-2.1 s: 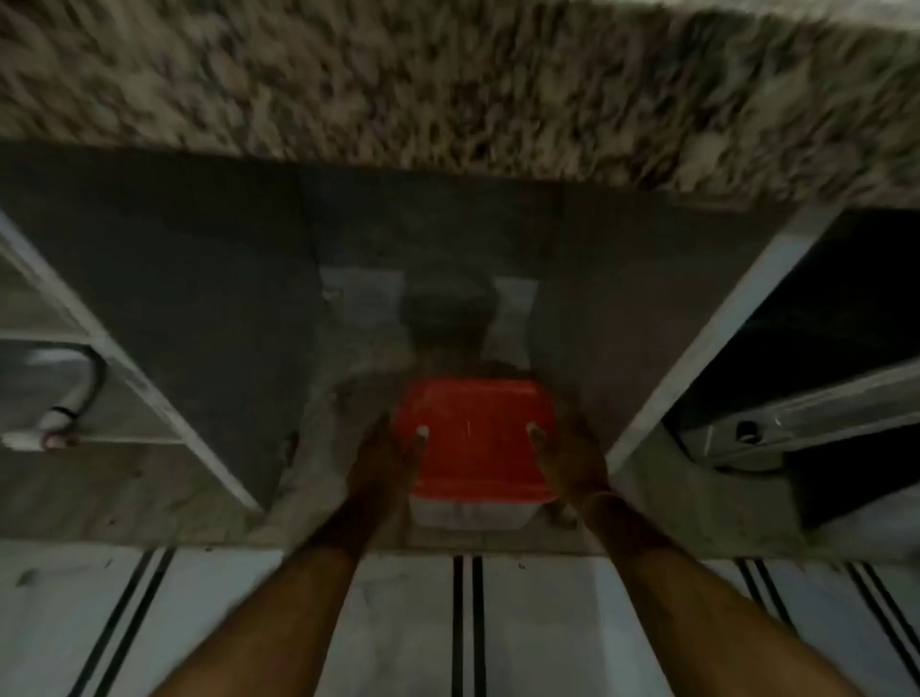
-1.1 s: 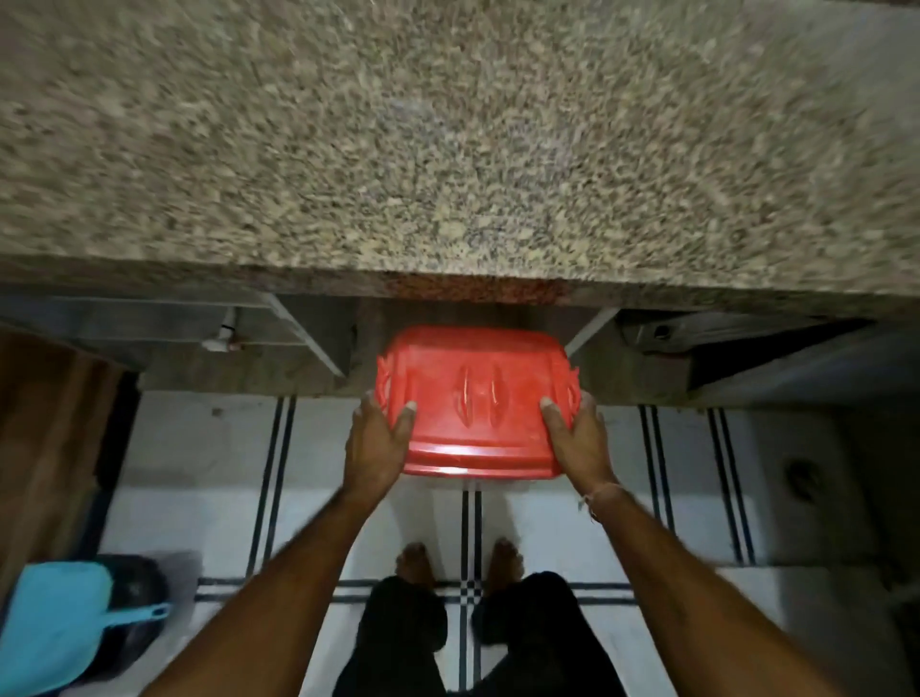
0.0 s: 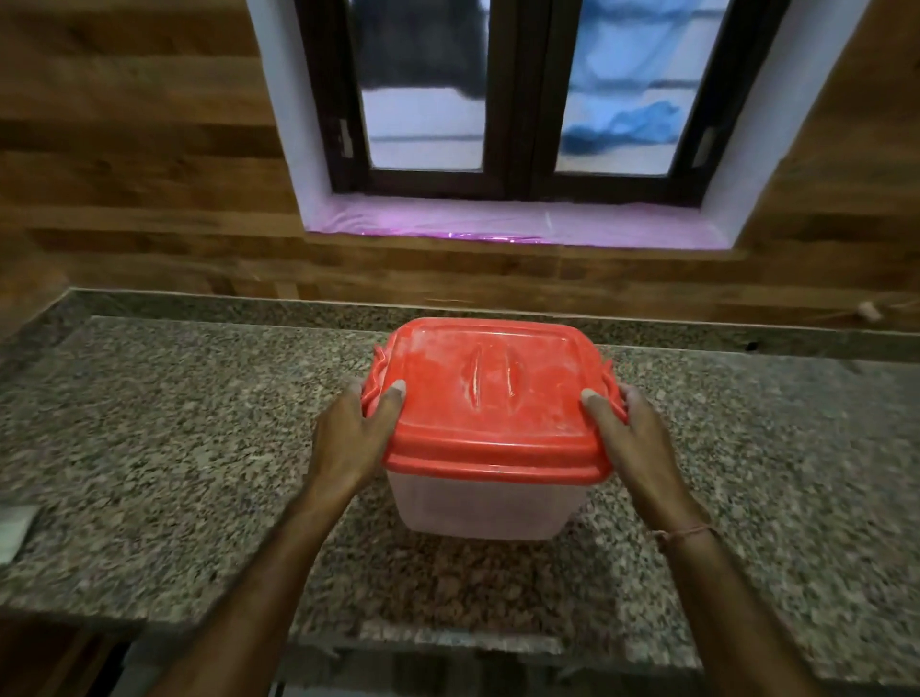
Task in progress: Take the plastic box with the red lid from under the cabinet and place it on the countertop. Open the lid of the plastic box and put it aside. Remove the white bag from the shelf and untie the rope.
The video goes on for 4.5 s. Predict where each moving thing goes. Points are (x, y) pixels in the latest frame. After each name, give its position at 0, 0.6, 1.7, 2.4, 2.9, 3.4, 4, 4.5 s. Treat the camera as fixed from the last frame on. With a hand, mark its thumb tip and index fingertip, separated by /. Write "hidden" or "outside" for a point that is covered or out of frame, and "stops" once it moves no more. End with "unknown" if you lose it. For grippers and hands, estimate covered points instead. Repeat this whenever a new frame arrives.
clear plastic box: (489, 503) (462, 473) (475, 413) stops
red plastic lid: (493, 392) (470, 379) (449, 341) (721, 420) (677, 476) (678, 481) (678, 481) hidden
left hand: (400, 379)/(386, 383) (352, 359)/(374, 392) (389, 322)/(359, 301) (639, 376)/(570, 342) (643, 395)/(587, 351) (636, 394)/(585, 350) (430, 348)/(390, 306) outside
right hand: (586, 387)/(599, 375) (595, 367)/(576, 401) (547, 342)/(569, 329) (781, 429)/(784, 420) (722, 485)/(747, 474) (719, 477)/(745, 465) (534, 315)/(542, 289) (102, 196)/(115, 157)

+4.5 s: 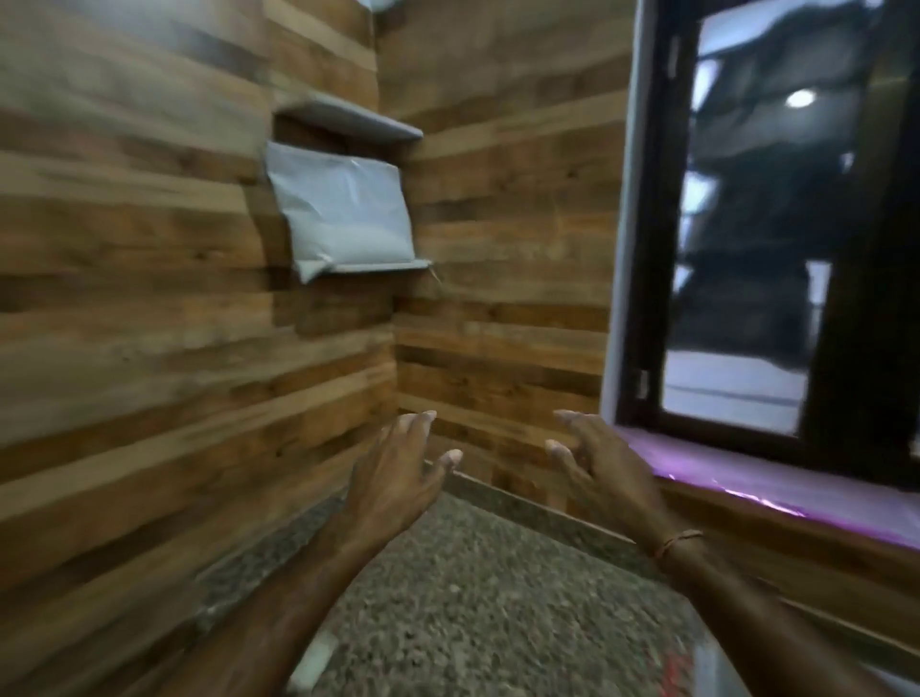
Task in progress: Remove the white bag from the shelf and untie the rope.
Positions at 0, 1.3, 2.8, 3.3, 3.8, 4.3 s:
white bag: (342, 210) (344, 230) (460, 601) (449, 646) (456, 623) (435, 646)
left hand: (457, 447)/(432, 409) (315, 163)/(299, 151) (413, 550)/(385, 558) (359, 590)/(344, 597) (345, 576)/(346, 573) (359, 623)/(339, 629)
right hand: (551, 444)/(555, 415) (352, 178)/(338, 153) (527, 529)/(524, 527) (479, 577)/(473, 574) (352, 589)/(361, 601) (406, 577)/(409, 593)

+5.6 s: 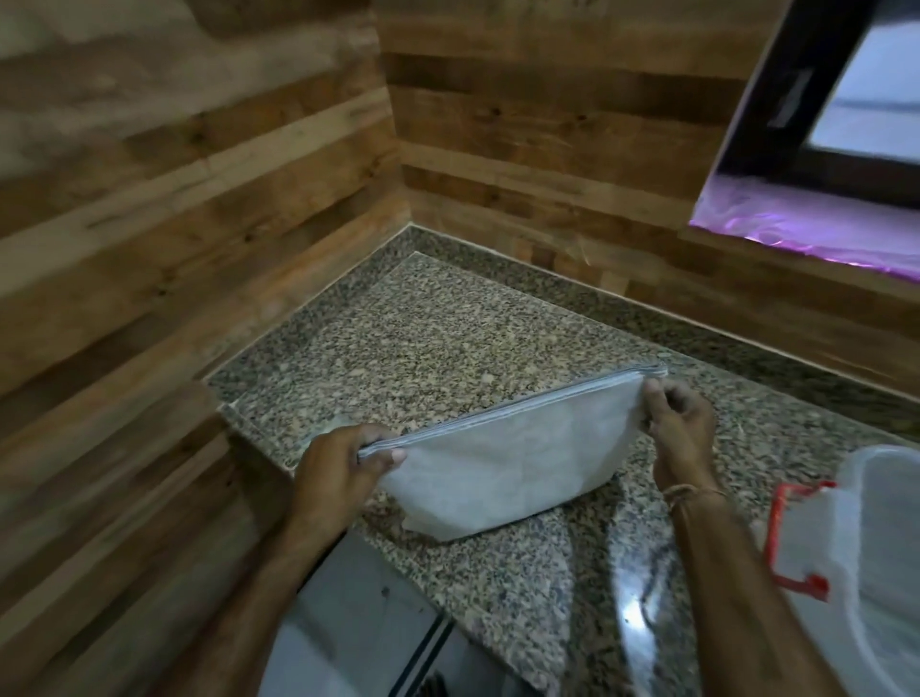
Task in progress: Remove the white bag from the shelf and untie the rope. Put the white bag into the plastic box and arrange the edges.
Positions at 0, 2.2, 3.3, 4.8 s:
white bag: (510, 460) (500, 491) outside outside
left hand: (405, 447)/(395, 455) (445, 476)/(442, 487) outside outside/(903, 443)
right hand: (645, 382)/(638, 397) (558, 477)/(566, 475) outside outside

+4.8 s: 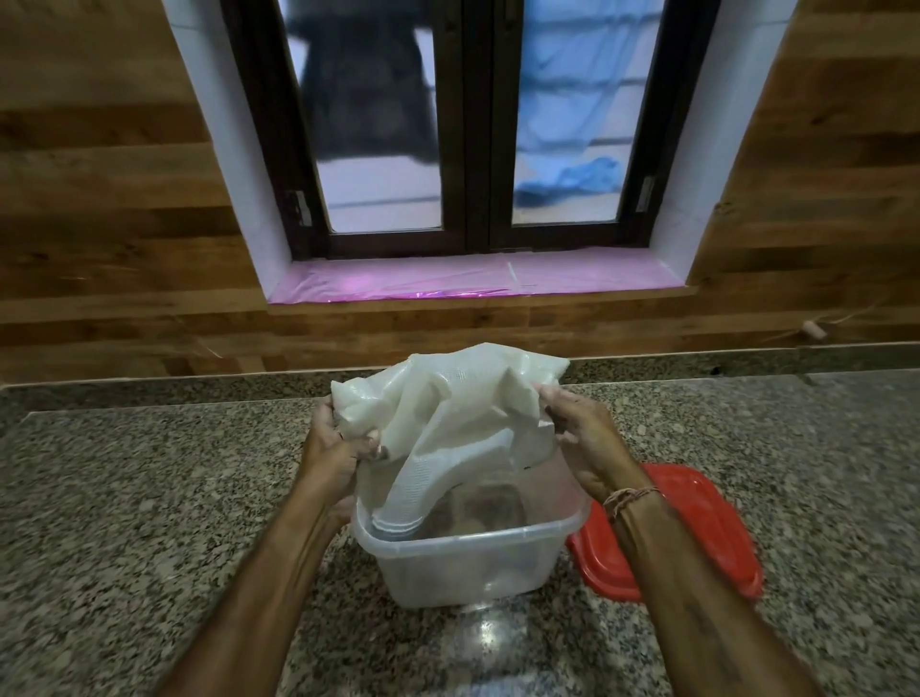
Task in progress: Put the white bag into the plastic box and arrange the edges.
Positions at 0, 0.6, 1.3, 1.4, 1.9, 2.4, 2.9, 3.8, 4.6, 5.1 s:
white bag: (450, 424) (462, 432) (469, 437) (471, 438) (477, 436) (479, 447) (489, 455) (479, 455) (482, 458) (487, 444)
left hand: (380, 445)/(356, 397) (377, 420)/(369, 419) (366, 384)/(355, 401) (373, 380)/(362, 391) (373, 375)/(373, 385) (391, 382)/(394, 391) (454, 383)/(439, 394) (415, 391)/(378, 349) (525, 362)/(517, 365) (496, 349)/(494, 353)
right hand: (542, 394)/(523, 393) (543, 374)/(552, 364) (571, 362)/(570, 348) (569, 360)/(572, 350) (583, 353)/(587, 351) (549, 370)/(564, 369) (550, 372)/(563, 377) (533, 382)/(549, 383) (546, 366)/(555, 357) (554, 415)/(565, 428)

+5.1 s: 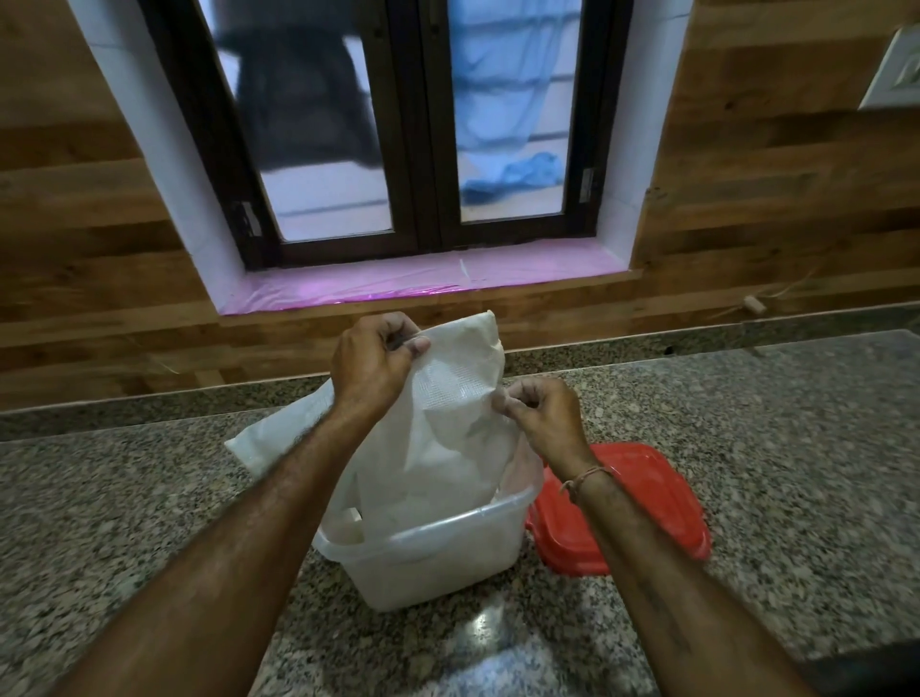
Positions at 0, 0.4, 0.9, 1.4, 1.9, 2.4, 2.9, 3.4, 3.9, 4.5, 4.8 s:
white bag: (424, 431) (417, 433) (419, 441) (418, 443) (412, 446) (406, 438) (412, 430) (412, 429) (394, 443) (378, 437) (387, 449)
left hand: (425, 339)/(423, 343) (424, 335)/(423, 342) (436, 345)/(427, 351) (430, 370)/(412, 375) (407, 361)/(386, 354) (360, 354)/(344, 325) (353, 433)/(338, 417) (361, 441)/(340, 420) (319, 433)/(325, 426) (383, 496)/(269, 402) (348, 486)/(309, 426)
right hand: (489, 399)/(501, 411) (470, 379)/(492, 391) (483, 389)/(495, 405) (492, 361)/(499, 376) (453, 371)/(458, 377) (414, 363)/(428, 369) (447, 353)/(456, 356) (442, 343)/(451, 354) (427, 366)/(443, 377) (435, 357)/(424, 357) (442, 374)/(433, 376)

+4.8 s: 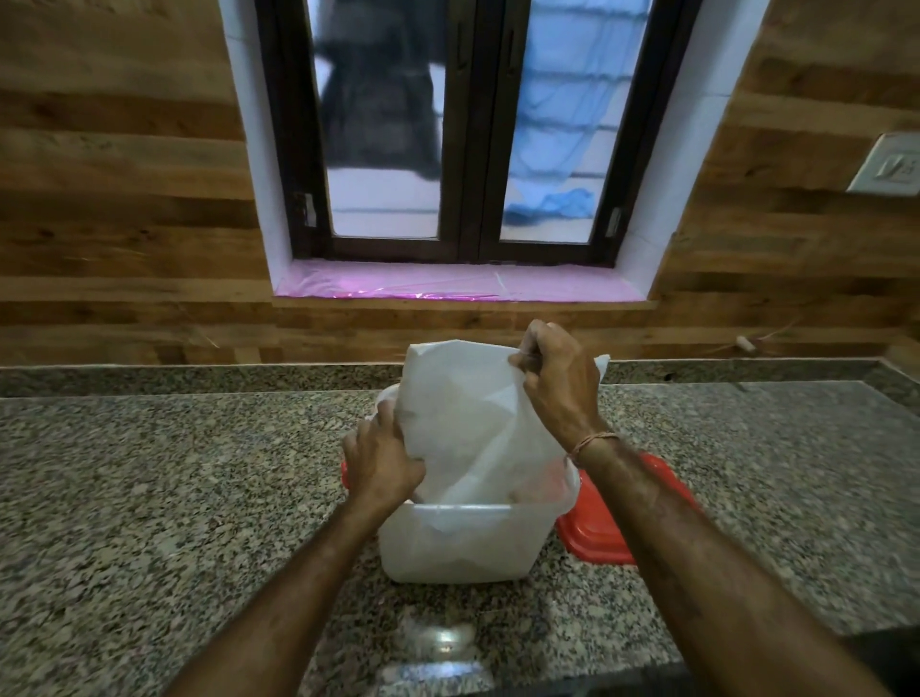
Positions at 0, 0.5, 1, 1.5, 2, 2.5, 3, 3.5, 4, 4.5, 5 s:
white bag: (474, 424) (470, 425) (476, 432) (479, 424) (477, 426) (475, 429) (472, 433) (476, 433) (471, 424) (471, 409) (477, 398)
left hand: (428, 456)/(395, 400) (448, 414)/(423, 394) (422, 379)/(419, 376) (400, 376)/(401, 365) (375, 370)/(374, 368) (369, 386)/(371, 381) (379, 416)/(370, 411) (386, 386)/(377, 383) (386, 431)/(376, 426) (379, 401)/(371, 393) (405, 406)/(382, 395)
right hand: (532, 363)/(532, 362) (517, 359)/(524, 367) (525, 388)/(550, 378) (568, 389)/(587, 382) (568, 384)/(572, 379) (549, 394)/(550, 379) (537, 380)/(535, 378) (536, 410)/(548, 406) (535, 413)/(531, 383) (551, 409)/(550, 404) (555, 399)/(559, 397)

